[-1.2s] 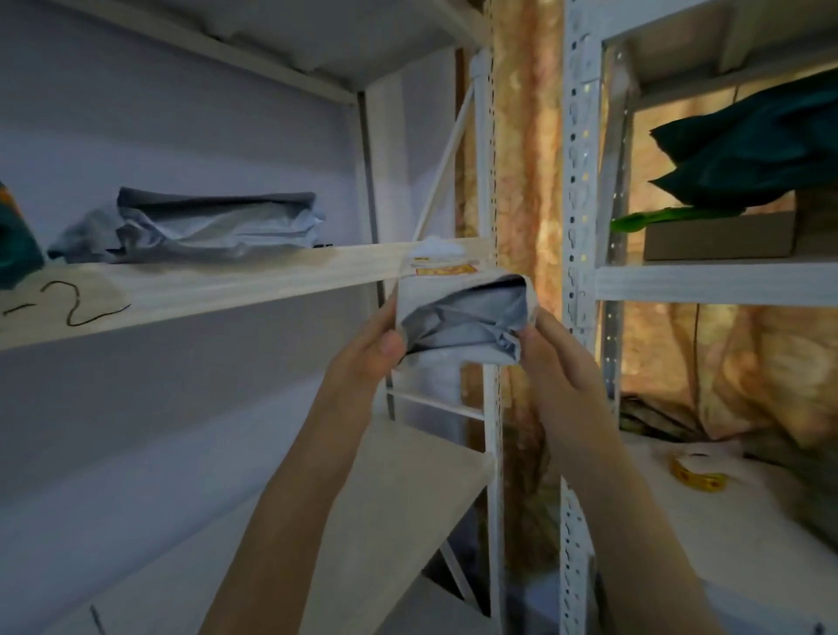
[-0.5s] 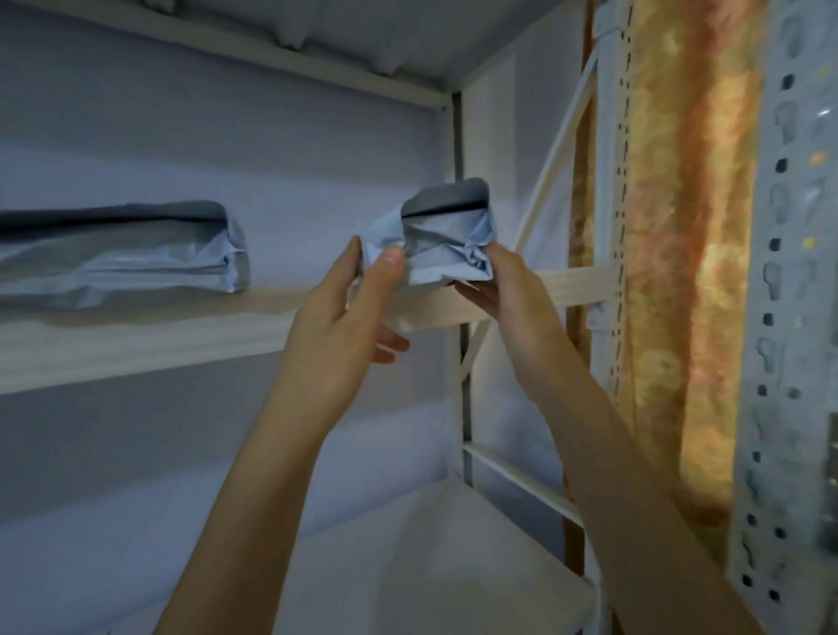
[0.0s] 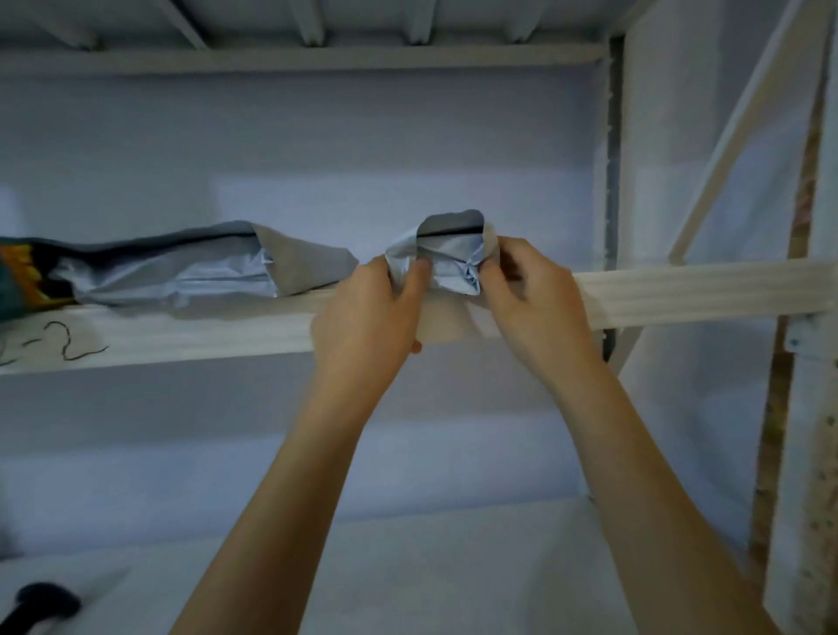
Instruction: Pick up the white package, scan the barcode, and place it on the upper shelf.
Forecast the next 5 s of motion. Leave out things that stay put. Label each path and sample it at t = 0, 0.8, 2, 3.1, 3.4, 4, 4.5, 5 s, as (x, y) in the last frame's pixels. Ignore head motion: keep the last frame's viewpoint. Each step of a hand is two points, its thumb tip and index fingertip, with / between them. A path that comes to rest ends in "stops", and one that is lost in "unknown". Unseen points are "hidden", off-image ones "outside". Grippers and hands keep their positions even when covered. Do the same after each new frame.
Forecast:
small white-grey mailer package: (445, 253) (391, 268) stops
black corded barcode scanner: (34, 613) (34, 613) (34, 613) (34, 613) (34, 613) (34, 613) outside outside
left hand: (422, 251)/(412, 291) (153, 608)/(139, 577) outside outside outside outside outside outside
right hand: (482, 248)/(473, 250) (250, 568)/(258, 550) outside outside outside outside outside outside

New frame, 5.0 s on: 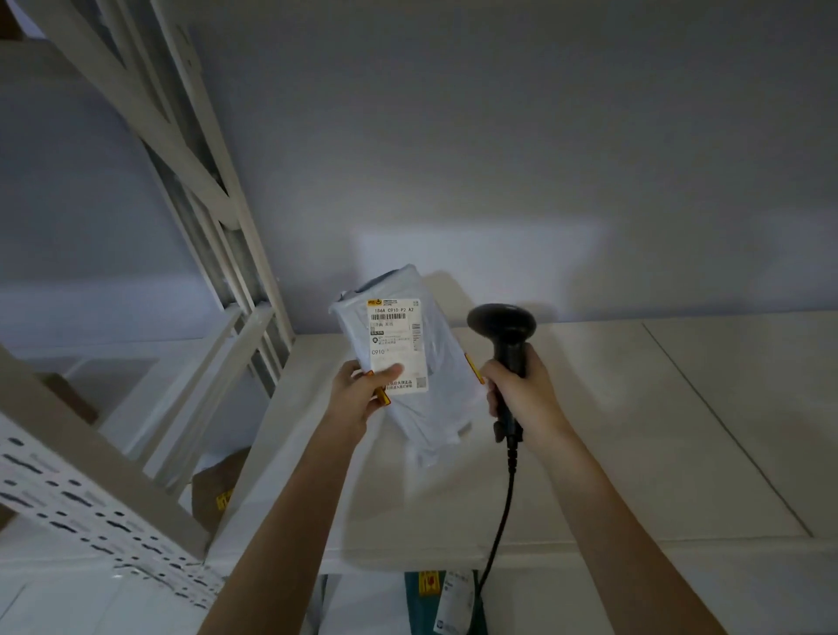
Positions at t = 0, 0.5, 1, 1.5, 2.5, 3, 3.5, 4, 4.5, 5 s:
white mailer package with shipping label and yellow stickers: (411, 361) (406, 339) (404, 356) (399, 378) outside hidden hidden hidden hidden hidden
black corded barcode scanner: (507, 360) (452, 356) (497, 366) (511, 413) (633, 456) hidden hidden hidden hidden hidden
left hand: (401, 372)/(382, 364) (414, 367)/(393, 352) (397, 363)/(378, 358) (377, 370)/(376, 371) outside outside unknown
right hand: (482, 371)/(490, 360) (428, 368)/(438, 370) (477, 364)/(491, 364) (491, 404)/(496, 420) outside unknown

